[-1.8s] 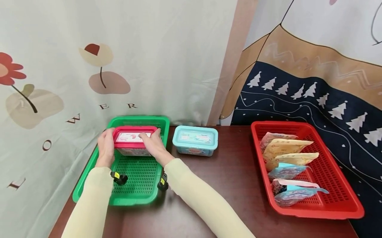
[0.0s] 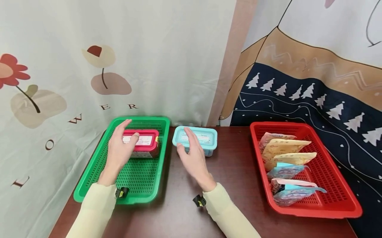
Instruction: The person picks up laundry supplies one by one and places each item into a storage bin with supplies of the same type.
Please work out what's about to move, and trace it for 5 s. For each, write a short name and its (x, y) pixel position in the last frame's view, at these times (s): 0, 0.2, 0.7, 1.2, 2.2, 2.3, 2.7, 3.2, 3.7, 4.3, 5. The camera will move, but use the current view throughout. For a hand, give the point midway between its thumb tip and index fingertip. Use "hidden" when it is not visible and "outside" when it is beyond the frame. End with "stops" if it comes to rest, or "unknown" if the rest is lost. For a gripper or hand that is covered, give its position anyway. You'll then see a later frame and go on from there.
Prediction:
light blue laundry pod box: (195, 141) (195, 141) (195, 141) (195, 141) (207, 148) (208, 148) (208, 148) (208, 148) (208, 148) (207, 147) (203, 148)
left hand: (129, 126) (138, 129) (153, 135) (169, 143) (184, 145) (183, 144) (180, 143) (181, 145) (182, 144) (179, 144) (172, 144)
right hand: (176, 134) (192, 133) (210, 135) (210, 138) (221, 143) (222, 143) (224, 141) (223, 143) (224, 143) (226, 142) (222, 144)

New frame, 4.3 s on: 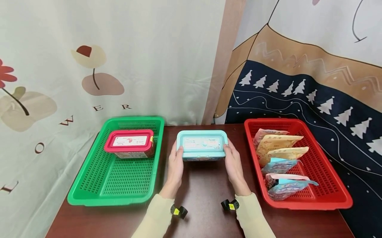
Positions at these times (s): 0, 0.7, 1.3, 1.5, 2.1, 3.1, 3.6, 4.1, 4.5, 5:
light blue laundry pod box: (202, 145) (197, 146) (185, 149) (179, 150) (158, 154) (123, 158) (113, 163) (108, 166) (109, 168) (112, 170)
left hand: (174, 143) (167, 143) (153, 146) (147, 146) (124, 147) (88, 153) (80, 159) (76, 164) (76, 165) (80, 165)
right hand: (221, 140) (217, 141) (206, 145) (201, 147) (180, 152) (145, 154) (131, 157) (119, 161) (121, 161) (126, 165)

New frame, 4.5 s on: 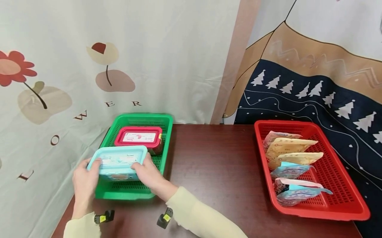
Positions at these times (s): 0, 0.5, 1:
left hand: (88, 159) (92, 159) (98, 157)
right hand: (130, 157) (135, 161) (139, 160)

